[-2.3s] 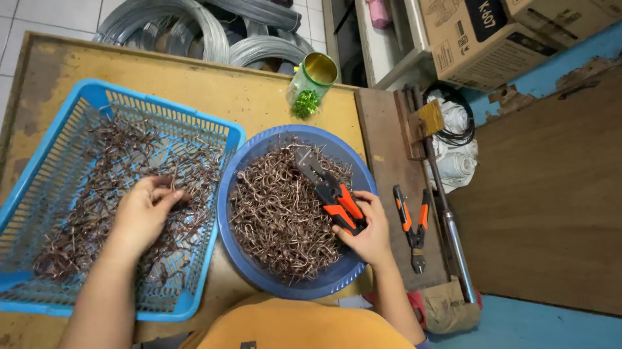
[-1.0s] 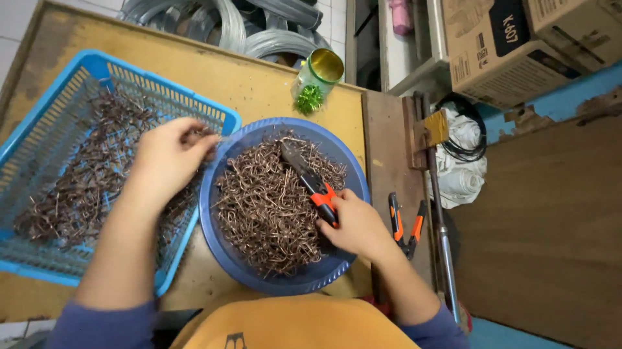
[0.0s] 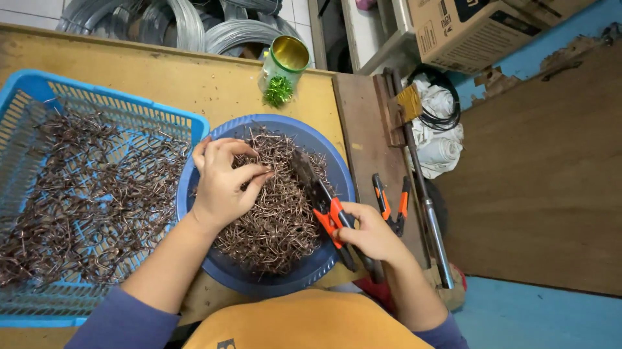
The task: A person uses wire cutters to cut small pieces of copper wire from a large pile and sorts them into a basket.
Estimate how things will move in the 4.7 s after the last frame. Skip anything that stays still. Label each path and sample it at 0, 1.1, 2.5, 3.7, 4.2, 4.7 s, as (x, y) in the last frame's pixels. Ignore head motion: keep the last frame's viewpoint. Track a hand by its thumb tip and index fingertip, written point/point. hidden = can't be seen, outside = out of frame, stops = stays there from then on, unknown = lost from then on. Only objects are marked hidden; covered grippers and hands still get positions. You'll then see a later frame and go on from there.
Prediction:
large orange and black crimping cutters: (326, 204) (312, 184) (305, 176) (302, 174) (305, 172) (309, 176)
right hand: (333, 235)/(330, 227) (329, 223)/(326, 205) (327, 224)/(329, 160) (330, 208)/(335, 175) (334, 201)/(341, 158) (338, 198)/(349, 189)

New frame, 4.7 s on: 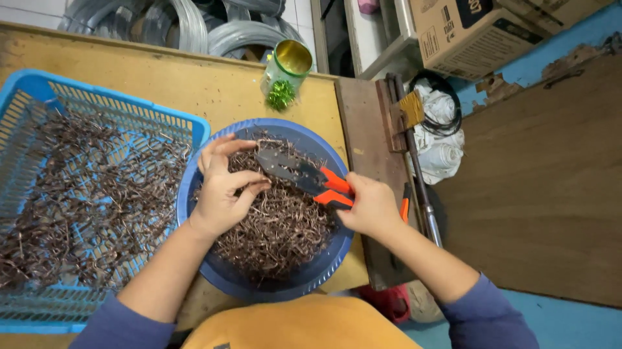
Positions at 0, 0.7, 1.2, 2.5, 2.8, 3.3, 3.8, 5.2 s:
large orange and black crimping cutters: (311, 180) (349, 192) (309, 201) (313, 193) stops
left hand: (272, 182)/(265, 185) (292, 224)/(277, 199) (158, 244)/(151, 226) (113, 180)/(92, 182) (102, 187)/(101, 176) (111, 146)/(98, 121) (90, 157)/(100, 158) (103, 217)/(103, 202)
right hand: (340, 203)/(350, 195) (326, 212)/(338, 195) (314, 221)/(321, 204) stops

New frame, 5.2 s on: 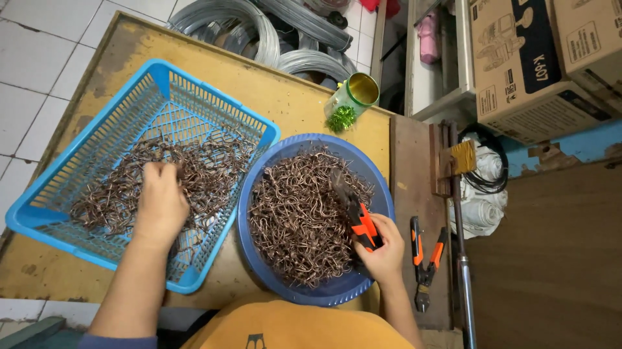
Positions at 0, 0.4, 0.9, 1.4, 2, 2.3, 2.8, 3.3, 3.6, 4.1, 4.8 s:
large orange and black crimping cutters: (357, 211) (357, 212) (347, 205) (370, 197) (382, 214) (362, 215) (352, 209) (349, 209) (349, 207) (353, 206) (354, 204)
small bent copper wire piece: hidden (182, 155) (256, 155) (320, 183) (323, 185) (315, 184) (320, 188) stops
left hand: (175, 189)/(178, 175) (180, 161)/(179, 156) (250, 154)/(260, 147) (312, 183)/(320, 177) (319, 187)/(321, 181) (311, 188)/(311, 179) (316, 194)/(314, 187) stops
right hand: (353, 237)/(364, 220) (351, 236)/(364, 218) (362, 241)/(366, 225) (371, 229)/(375, 225) (368, 255)/(370, 230) (356, 250)/(361, 239) (352, 244)/(354, 235) (351, 247)/(353, 239) (355, 247)/(374, 211) (364, 247)/(379, 201) (368, 249)/(379, 203)

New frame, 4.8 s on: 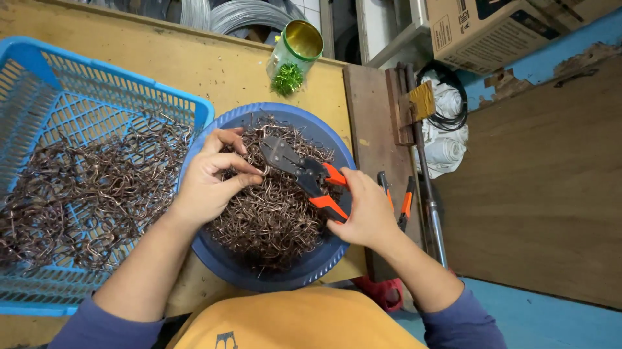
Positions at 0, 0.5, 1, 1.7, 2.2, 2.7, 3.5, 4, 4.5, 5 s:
large orange and black crimping cutters: (311, 176) (309, 175) (311, 168) (318, 171) (323, 180) (333, 188) (307, 186) stops
small bent copper wire piece: (265, 173) (264, 170) (265, 166) (272, 168) (256, 156) hidden hidden hidden hidden hidden
left hand: (262, 178)/(257, 174) (260, 176)/(255, 173) (261, 171)/(255, 168) (268, 175)/(263, 170) (253, 165)/(251, 160) (253, 203)/(258, 178) (156, 211)/(125, 163) (144, 183)/(124, 159) (135, 177)/(120, 167) (114, 185)/(118, 155)
right hand: (334, 221)/(338, 170) (324, 243)/(336, 164) (334, 210)/(341, 167) (341, 202)/(350, 184) (338, 232)/(333, 223) (317, 221)/(334, 200) (317, 220)/(325, 197) stops

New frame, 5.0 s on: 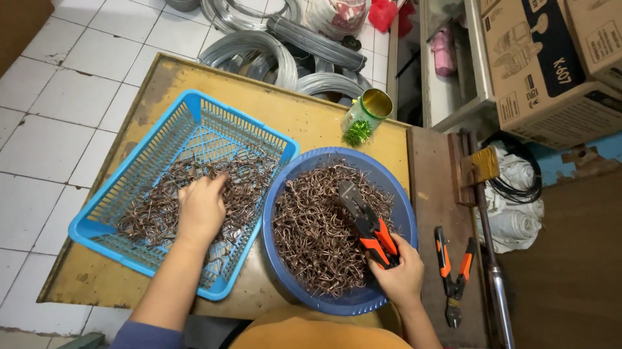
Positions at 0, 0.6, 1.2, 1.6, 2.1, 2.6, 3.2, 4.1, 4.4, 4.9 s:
left hand: (217, 195)/(225, 173) (254, 219)/(239, 188) (244, 215)/(236, 203) (223, 193)/(232, 177) (232, 188)/(225, 182) (235, 193)/(220, 178) (226, 197)/(223, 195) (237, 204)/(230, 204) (233, 195)/(233, 191) (214, 181)/(214, 180)

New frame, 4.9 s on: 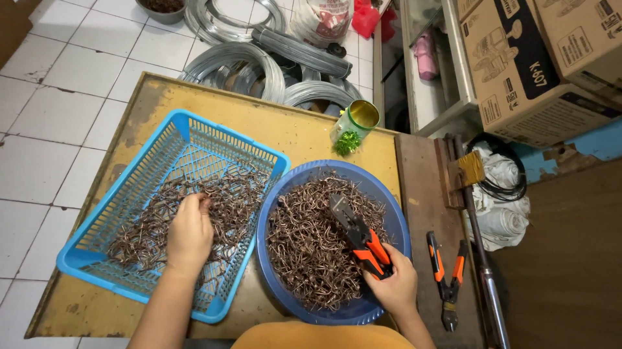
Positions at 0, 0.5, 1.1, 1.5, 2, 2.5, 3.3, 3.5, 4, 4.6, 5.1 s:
large orange and black crimping cutters: (360, 237) (360, 237) (356, 236) (363, 230) (361, 222) (360, 215) (411, 234) (409, 233) (405, 245) (378, 241) (374, 238)
small bent copper wire piece: hidden hidden hidden hidden hidden (215, 221) (297, 203) (347, 217) stops
left hand: (205, 201)/(205, 200) (215, 211)/(203, 186) (217, 203)/(214, 192) (214, 201)/(207, 192) (197, 219)/(213, 198) (213, 223)/(206, 223) (295, 211)/(296, 202) (346, 220)/(342, 218) (346, 216)/(343, 215) (343, 216)/(344, 223) (341, 215)/(347, 224)
right hand: (364, 268)/(379, 244) (366, 270)/(379, 245) (364, 268)/(377, 245) (365, 266)/(380, 240) (387, 258)/(387, 245) (384, 248)/(389, 246) (412, 272)/(409, 256) (407, 276)/(407, 260) (398, 290)/(398, 262) (388, 287)/(389, 266) (384, 285)/(385, 265)

